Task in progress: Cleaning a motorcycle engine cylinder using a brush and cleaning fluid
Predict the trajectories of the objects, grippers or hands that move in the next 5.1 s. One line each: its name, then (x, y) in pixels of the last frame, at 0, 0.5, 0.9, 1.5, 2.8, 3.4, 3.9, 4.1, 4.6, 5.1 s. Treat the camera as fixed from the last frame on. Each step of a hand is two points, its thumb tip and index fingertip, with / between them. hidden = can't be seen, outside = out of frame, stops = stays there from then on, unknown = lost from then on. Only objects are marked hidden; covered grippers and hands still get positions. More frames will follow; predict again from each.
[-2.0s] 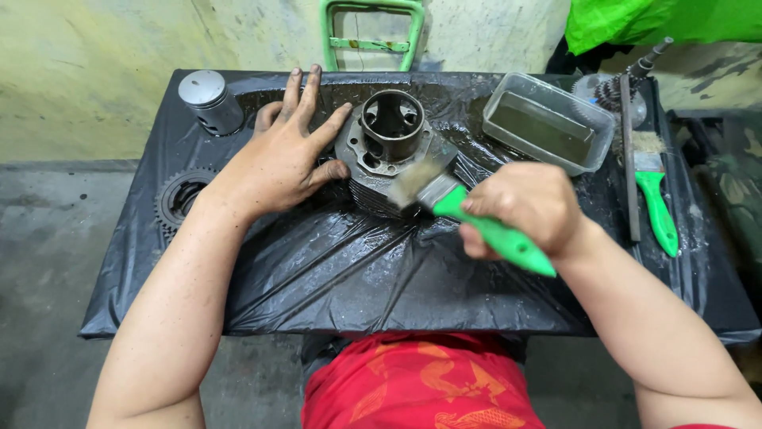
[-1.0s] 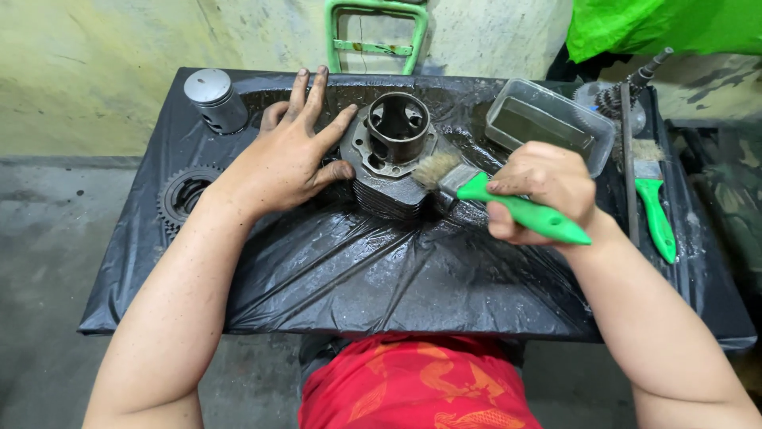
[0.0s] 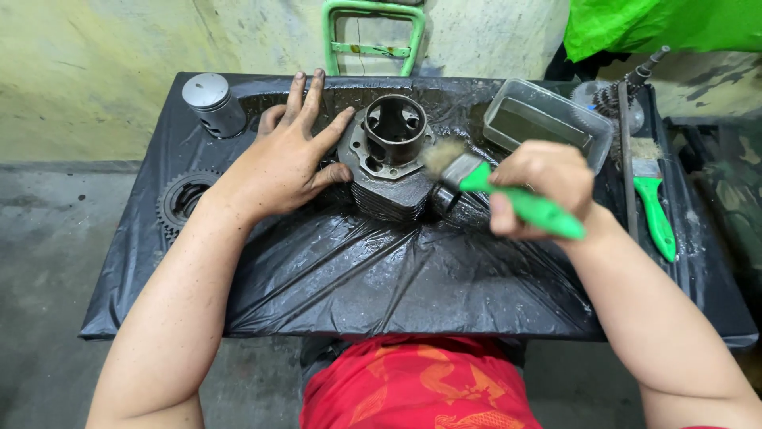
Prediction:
green-handled paintbrush: (491, 185) (495, 176) (502, 165) (493, 172) (468, 216) (491, 194) (484, 193) (462, 224) (456, 228) (482, 194)
right hand: (492, 207)/(496, 183) (488, 192)/(509, 165) (503, 163)/(521, 150) (491, 180)/(497, 155) (463, 233)/(466, 213) (488, 215)/(491, 191) (480, 209)/(488, 196) (457, 243)/(459, 222) (454, 251)/(455, 226) (480, 199)/(487, 197)

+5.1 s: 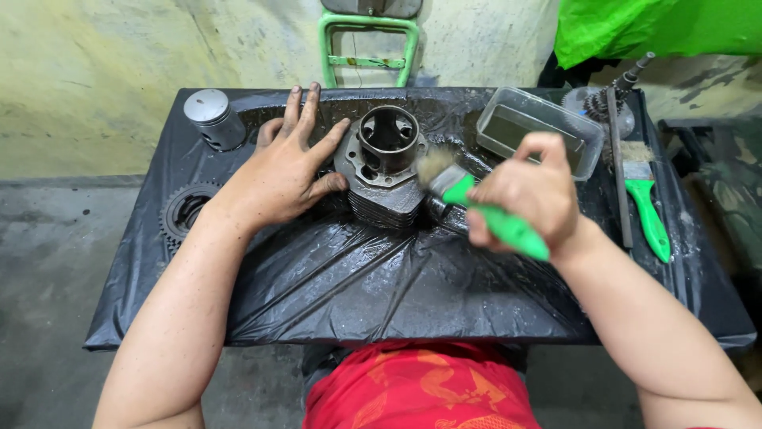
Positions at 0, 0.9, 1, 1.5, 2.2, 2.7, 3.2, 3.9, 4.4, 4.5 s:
green-handled paintbrush: (474, 200) (464, 220) (485, 202) (489, 192) (496, 166) (493, 163) (444, 233) (412, 237) (502, 169) (495, 154)
right hand: (472, 205)/(478, 203) (469, 228)/(465, 211) (492, 194)/(493, 194) (495, 186)/(487, 175) (494, 162)/(502, 161) (496, 159)/(499, 157) (444, 256)/(441, 236) (418, 256)/(409, 242) (499, 164)/(507, 165) (496, 148)/(499, 147)

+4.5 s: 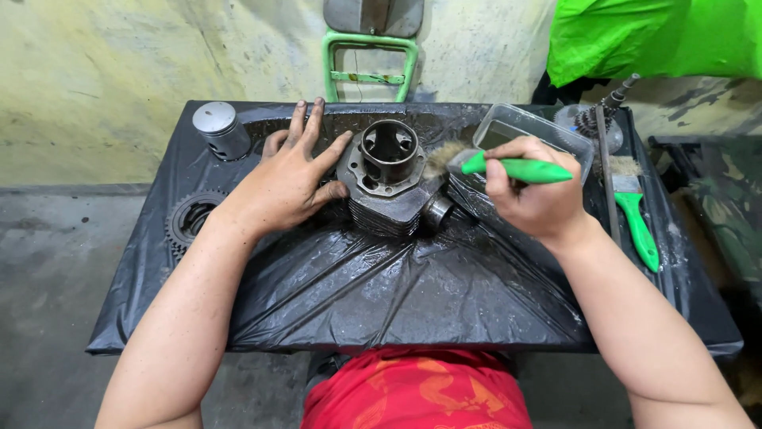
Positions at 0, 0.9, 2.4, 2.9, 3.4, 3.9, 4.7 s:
green-handled paintbrush: (491, 164) (482, 228) (449, 230) (463, 226) (472, 228) (486, 214) (470, 218)
right hand: (491, 159)/(494, 159) (471, 236)/(477, 232) (445, 249)/(451, 229) (455, 240)/(460, 227) (467, 239)/(465, 226) (479, 225)/(481, 217) (462, 239)/(467, 218)

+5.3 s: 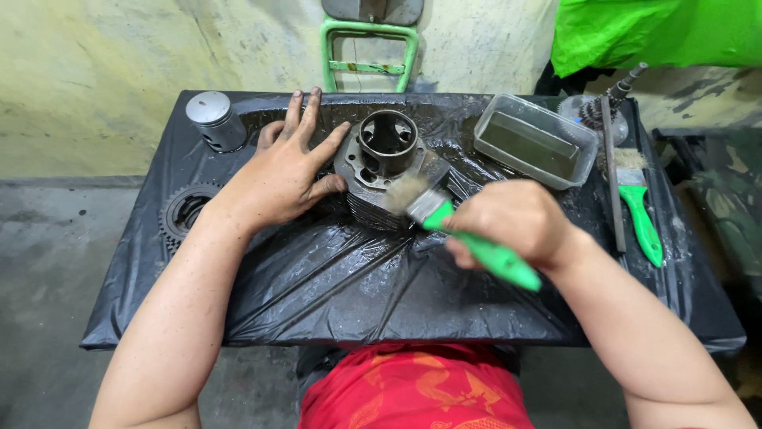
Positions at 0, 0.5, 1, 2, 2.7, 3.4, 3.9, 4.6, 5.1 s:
green-handled paintbrush: (454, 225) (468, 225) (465, 218) (462, 208) (473, 188) (484, 163) (487, 160) (481, 190) (482, 190)
right hand: (447, 250)/(449, 226) (458, 239)/(467, 230) (458, 240)/(469, 224) (451, 222)/(465, 213) (473, 194)/(481, 178) (481, 168)/(493, 159) (488, 161)/(499, 154) (476, 200)/(487, 192) (481, 200)/(490, 192)

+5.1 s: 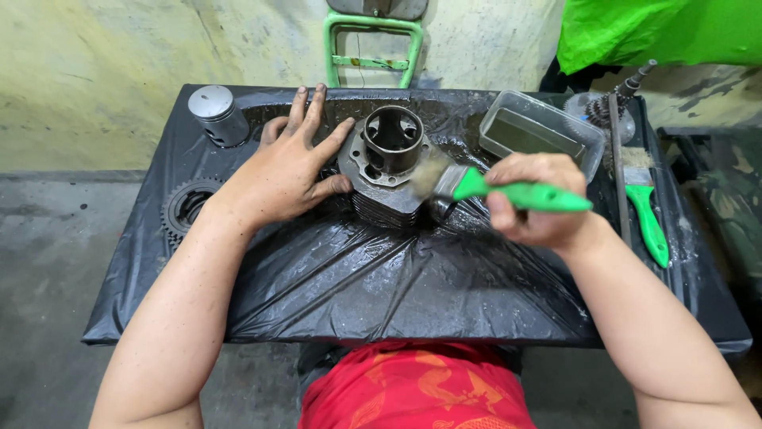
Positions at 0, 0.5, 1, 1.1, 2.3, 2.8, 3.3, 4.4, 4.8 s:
green-handled paintbrush: (488, 187) (482, 191) (487, 183) (479, 199) (492, 174) (469, 214) (455, 254) (497, 172) (485, 195)
left hand: (359, 191)/(349, 126) (360, 204)/(349, 124) (359, 204)/(348, 124) stops
right hand: (487, 197)/(496, 189) (479, 200)/(488, 191) (480, 190)/(495, 182) (476, 204)/(484, 193) (479, 180)/(495, 173) (464, 230)/(470, 218) (452, 282)/(451, 261) (494, 172)/(507, 164) (476, 202)/(490, 195)

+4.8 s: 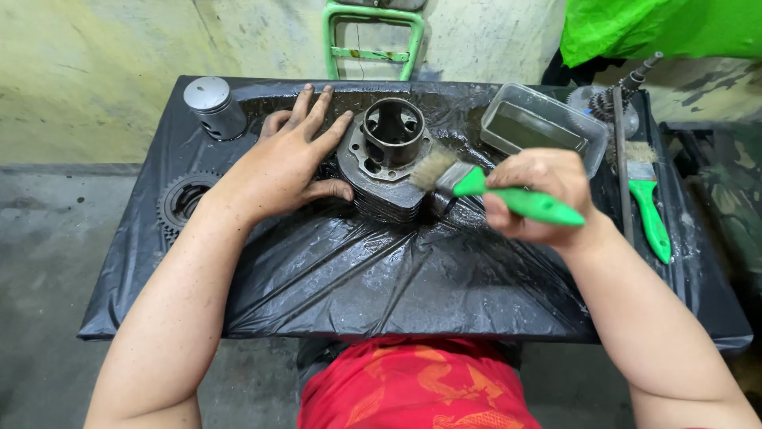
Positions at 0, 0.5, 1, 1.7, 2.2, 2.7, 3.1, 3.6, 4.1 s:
green-handled paintbrush: (488, 189) (438, 232) (499, 141) (406, 218) (372, 155) (491, 153) (513, 112) (493, 132) (547, 86)
left hand: (356, 203)/(348, 118) (356, 201)/(348, 118) (356, 203)/(348, 117) (352, 207)/(346, 119) (344, 216)/(343, 113) stops
right hand: (479, 197)/(494, 189) (431, 248)/(438, 235) (501, 135)/(512, 137) (402, 236)/(403, 213) (370, 174)/(370, 154) (497, 152)/(495, 156) (519, 98)/(515, 101) (486, 127)/(501, 129) (546, 68)/(578, 65)

